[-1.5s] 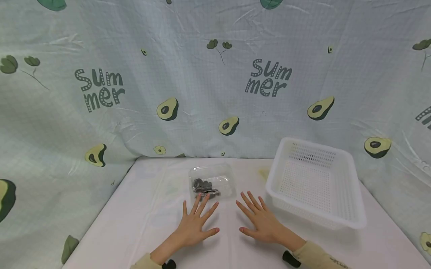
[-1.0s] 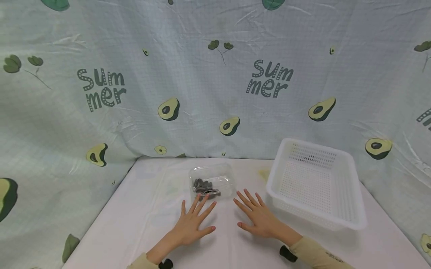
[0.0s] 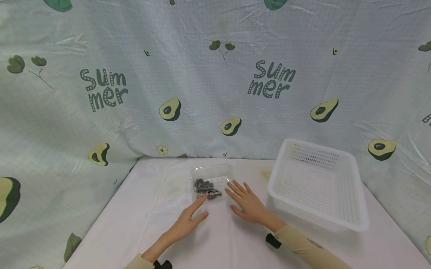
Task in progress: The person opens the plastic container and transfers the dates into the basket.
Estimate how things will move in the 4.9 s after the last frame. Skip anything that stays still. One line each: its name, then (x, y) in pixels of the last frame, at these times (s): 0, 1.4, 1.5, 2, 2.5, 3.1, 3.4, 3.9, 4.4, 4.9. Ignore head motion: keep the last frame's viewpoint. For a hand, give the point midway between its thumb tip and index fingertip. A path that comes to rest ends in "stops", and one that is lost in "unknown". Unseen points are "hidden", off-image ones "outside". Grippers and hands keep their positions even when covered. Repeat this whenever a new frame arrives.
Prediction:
left hand: (205, 203) (181, 194) (182, 193) (188, 191) stops
right hand: (225, 197) (204, 186) (202, 186) (200, 190) (198, 191) (198, 195) (197, 194) (196, 192) (195, 192) (197, 188)

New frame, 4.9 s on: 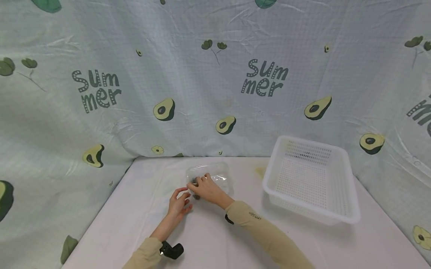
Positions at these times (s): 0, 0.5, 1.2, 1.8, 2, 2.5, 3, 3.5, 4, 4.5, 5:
left hand: (186, 191) (186, 190) (186, 188) (187, 186) (187, 184) (192, 181) (195, 182) (198, 180) (200, 180) unknown
right hand: (192, 187) (195, 188) (219, 179) (222, 166) (221, 163) (223, 155) (222, 155) (211, 170) (206, 180) (204, 184) (205, 186)

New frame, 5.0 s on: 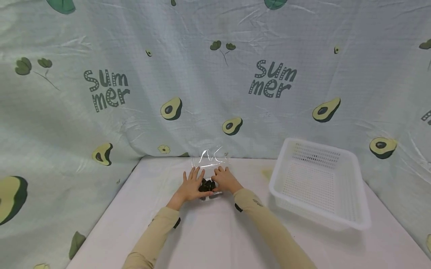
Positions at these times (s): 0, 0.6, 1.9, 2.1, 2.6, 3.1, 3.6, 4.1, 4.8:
dark brown date: hidden (212, 185) (221, 177) (223, 176) (235, 168) (256, 166) (282, 161) (303, 155) (312, 156)
right hand: (210, 186) (210, 185) (218, 179) (221, 177) (231, 169) (252, 168) (277, 163) (300, 156) (310, 156)

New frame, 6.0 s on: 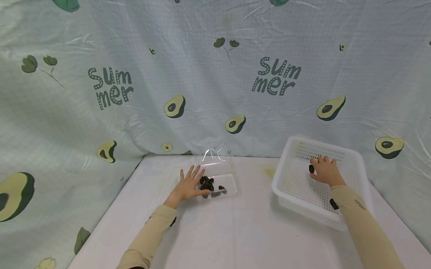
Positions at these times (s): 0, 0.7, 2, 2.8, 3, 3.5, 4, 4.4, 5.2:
dark brown date: (311, 169) (308, 177) stops
right hand: (309, 168) (307, 166) (274, 160) (233, 170) (225, 170) (214, 176) (212, 178) (208, 179) (208, 181)

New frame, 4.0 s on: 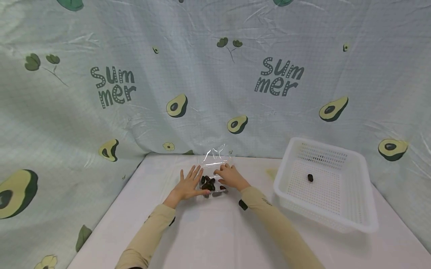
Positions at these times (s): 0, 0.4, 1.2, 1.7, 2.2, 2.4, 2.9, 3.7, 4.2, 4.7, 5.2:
dark brown date: hidden (212, 181) (212, 182) (212, 181) (216, 176) (218, 175) (225, 172) (259, 168) (285, 167) (304, 162) (312, 161)
right hand: (214, 178) (210, 179) (210, 181) (211, 179) (215, 174) (218, 173) (225, 170) (259, 167) (285, 168) (304, 163) (312, 162)

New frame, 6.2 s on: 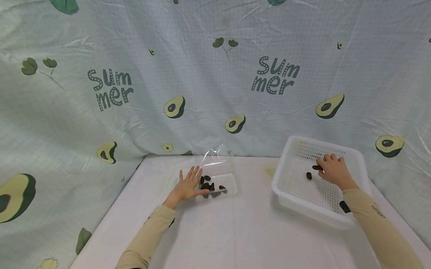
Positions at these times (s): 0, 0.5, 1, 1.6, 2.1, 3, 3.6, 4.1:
dark brown date: (317, 167) (317, 170) (316, 178) stops
right hand: (319, 168) (318, 170) (316, 169) (307, 167) (295, 164) (247, 163) (218, 175) (214, 180)

